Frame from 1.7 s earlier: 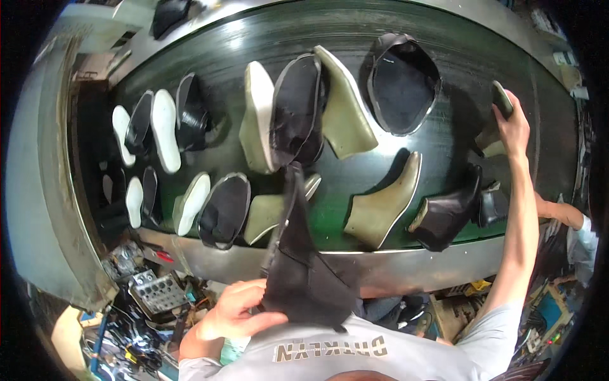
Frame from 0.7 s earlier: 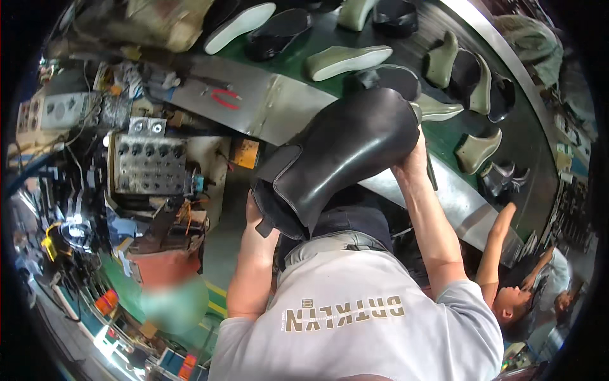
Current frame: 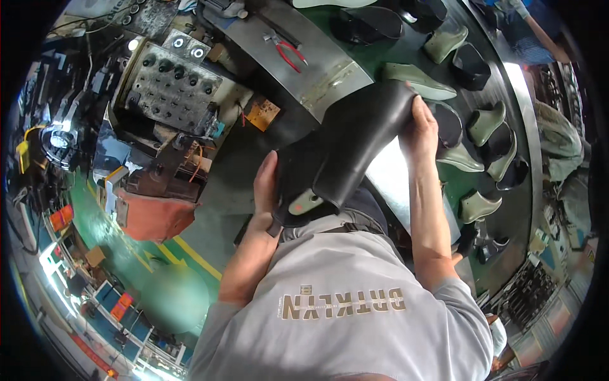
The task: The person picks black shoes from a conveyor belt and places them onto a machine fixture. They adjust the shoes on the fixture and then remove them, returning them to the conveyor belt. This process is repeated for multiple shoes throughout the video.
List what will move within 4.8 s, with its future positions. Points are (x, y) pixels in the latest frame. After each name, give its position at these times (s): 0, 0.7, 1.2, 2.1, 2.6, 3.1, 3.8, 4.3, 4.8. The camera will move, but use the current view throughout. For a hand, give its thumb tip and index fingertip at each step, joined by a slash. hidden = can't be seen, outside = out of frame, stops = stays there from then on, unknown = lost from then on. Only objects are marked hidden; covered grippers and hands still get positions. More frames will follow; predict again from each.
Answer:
black leather boot upper: (343, 148) (247, 156) (100, 193) (76, 146) (76, 144) (78, 140) (62, 151) (79, 142) (86, 133)
olive green shoe last: (306, 201) (256, 253) (119, 273) (89, 175) (90, 178) (88, 176) (72, 200) (90, 176) (91, 160)
left hand: (272, 159)/(289, 152) (226, 160)/(233, 149) (97, 207)/(104, 200) (70, 163)/(75, 152) (70, 163)/(78, 150) (76, 161)/(81, 156) (61, 173)/(64, 171) (89, 177)/(93, 159) (115, 183)/(121, 177)
right hand: (419, 98)/(406, 84) (240, 66)/(233, 70) (70, 141)/(79, 143) (74, 128)/(76, 131) (72, 125)/(75, 129) (77, 118)/(82, 124) (84, 129)/(85, 141) (90, 140)/(87, 151) (103, 125)/(108, 134)

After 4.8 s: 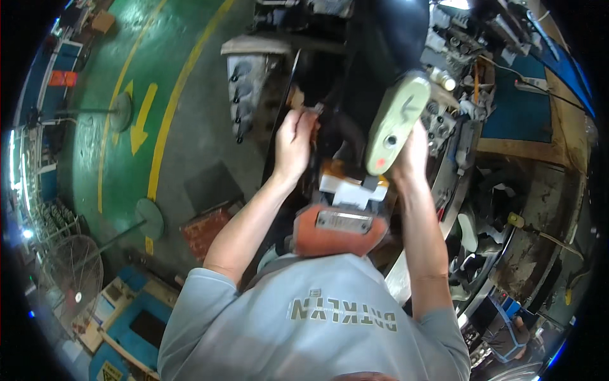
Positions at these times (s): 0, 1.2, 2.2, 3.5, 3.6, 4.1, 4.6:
olive green shoe last: (397, 124) (354, 79) hidden hidden hidden hidden hidden
black boot with white insole: hidden (301, 310) (417, 372) outside outside outside hidden
black leather boot upper: hidden hidden (420, 380) (430, 368) (429, 367) (418, 344) (421, 346)
olive green shoe last: hidden hidden (400, 354) (400, 354) (400, 354) (395, 360) outside
left hand: (308, 113)/(316, 119) (254, 310)/(257, 268) (416, 317)/(410, 315) (420, 367)/(426, 369) (420, 367)/(425, 367) (434, 359)/(432, 350) (422, 353)/(423, 343)
right hand: (412, 108)/(395, 110) (393, 273)/(392, 268) (395, 364)/(397, 355) (420, 370)/(422, 369) (422, 371)/(425, 370) (405, 359)/(404, 361) outside

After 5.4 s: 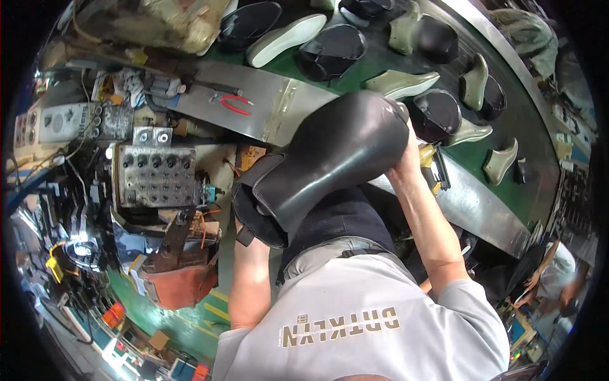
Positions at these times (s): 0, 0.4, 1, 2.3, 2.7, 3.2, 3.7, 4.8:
black leather boot upper: (324, 162) (287, 163) (297, 180) (137, 248) (118, 270) (101, 246) (95, 245) (103, 235)
olive green shoe last: (402, 111) (252, 212) (321, 263) hidden (160, 306) (132, 255) (122, 251) (137, 244)
left hand: (281, 187)/(278, 160) (239, 193)/(252, 174) (273, 189)/(288, 176) (135, 260)/(145, 254) (115, 284)/(120, 276) (97, 266)/(102, 258) (90, 271)/(93, 259) (103, 264)/(106, 259)
right hand: (401, 111)/(389, 100) (364, 98)/(345, 96) (304, 96)/(291, 100) (89, 190)/(98, 199) (100, 253)/(111, 256) (89, 235)/(92, 236) (83, 239)/(86, 242) (91, 227)/(97, 229)

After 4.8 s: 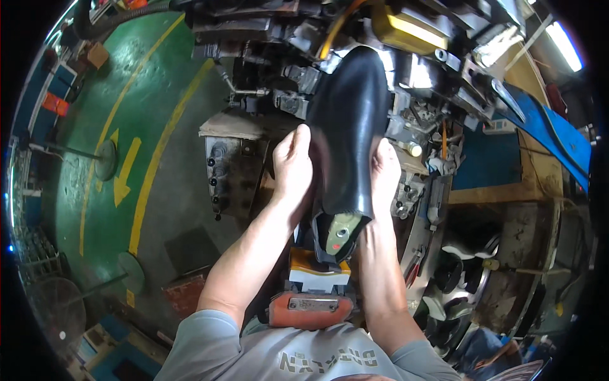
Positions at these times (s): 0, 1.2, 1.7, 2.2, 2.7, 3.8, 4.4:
black leather boot upper: (347, 138) (340, 135) (341, 133) (311, 177) (309, 169) (324, 175) hidden
olive green shoe last: (342, 233) (333, 231) (341, 228) (341, 194) (329, 173) (371, 183) (371, 183)
left hand: (303, 124)/(315, 142) (289, 171)/(313, 172) (289, 173)/(318, 172) (296, 164)/(321, 161) (307, 165)/(337, 160) (290, 222)/(280, 218) (200, 282)/(209, 272)
right hand: (383, 139)/(371, 145) (363, 191)/(345, 192) (357, 181)/(339, 176) (358, 176)/(338, 175) (369, 164)/(341, 149) (368, 266)/(361, 266) (356, 309)/(354, 309)

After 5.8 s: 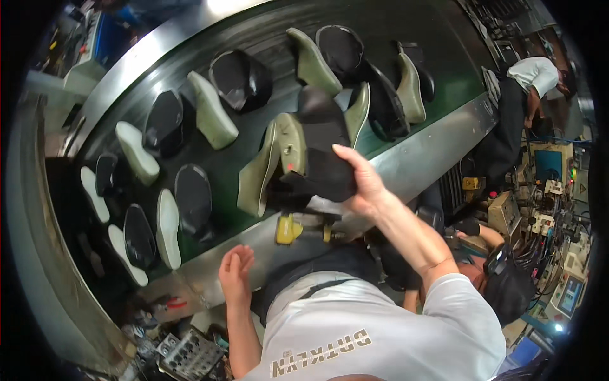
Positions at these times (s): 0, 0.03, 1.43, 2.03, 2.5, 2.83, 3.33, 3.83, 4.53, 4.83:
black leather boot upper: (324, 152) (330, 135) (385, 21) (385, 21) (385, 21) (385, 21) (385, 21) (385, 21) hidden hidden
olive green shoe last: (290, 146) (299, 132) (372, 22) (372, 22) (372, 22) hidden hidden hidden hidden hidden
black leather boot upper: hidden hidden (205, 15) (204, 28) (245, 29) (216, 263) (248, 347) (205, 349) (216, 326) (212, 332)
olive green shoe last: (410, 91) (410, 91) (417, 90) (440, 94) (456, 59) (356, 108) (212, 323) (181, 326) (187, 321) (208, 347)
left hand: (232, 256)/(239, 249) (238, 252)/(244, 245) (266, 185)/(266, 180) outside (204, 47)/(204, 40) (184, 283)/(185, 262) (268, 364)/(268, 357) (207, 378)/(203, 369) (216, 352)/(205, 343) (216, 352)/(206, 344)
right hand: (336, 143)/(314, 149) (347, 128)/(327, 133) (409, 71)/(418, 66) (449, 100)/(457, 90) (468, 72)/(475, 63) (395, 98)/(417, 74) (233, 282)/(224, 262) (188, 292)/(186, 275) (197, 293)/(196, 286) (189, 311)/(186, 298)

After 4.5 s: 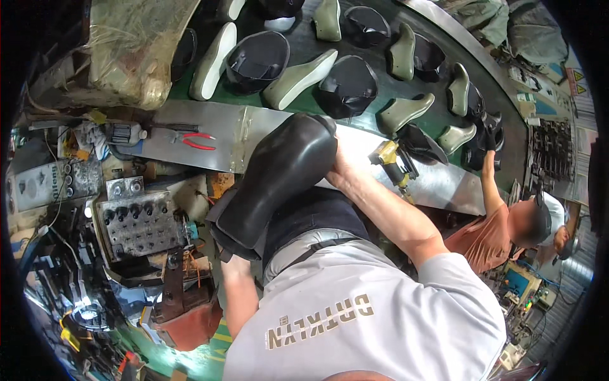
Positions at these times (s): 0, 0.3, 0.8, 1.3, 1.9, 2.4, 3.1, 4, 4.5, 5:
black leather boot upper: (276, 181) (273, 181) (301, 185) (265, 205) (153, 293) (118, 311) (105, 291) (104, 283) (103, 284) (95, 302)
olive green shoe last: (328, 124) (320, 170) (304, 255) (262, 304) (209, 358) (154, 341) (133, 310) (133, 304) (132, 309) (131, 335)
left hand: (253, 212)/(244, 191) (251, 212)/(244, 194) (259, 207)/(272, 199) (230, 215)/(241, 212) (145, 323)/(150, 312) (119, 337)/(119, 325) (109, 323)/(106, 310) (107, 318)/(104, 306) (111, 317)/(112, 313) (104, 333)/(103, 329)
right hand: (326, 122)/(313, 121) (324, 122)/(311, 115) (322, 107)/(310, 107) (230, 127)/(224, 135) (85, 281)/(94, 277) (95, 311)/(104, 314) (93, 290)/(95, 292) (89, 284)/(93, 287) (92, 291)/(96, 295) (94, 297)/(104, 308)

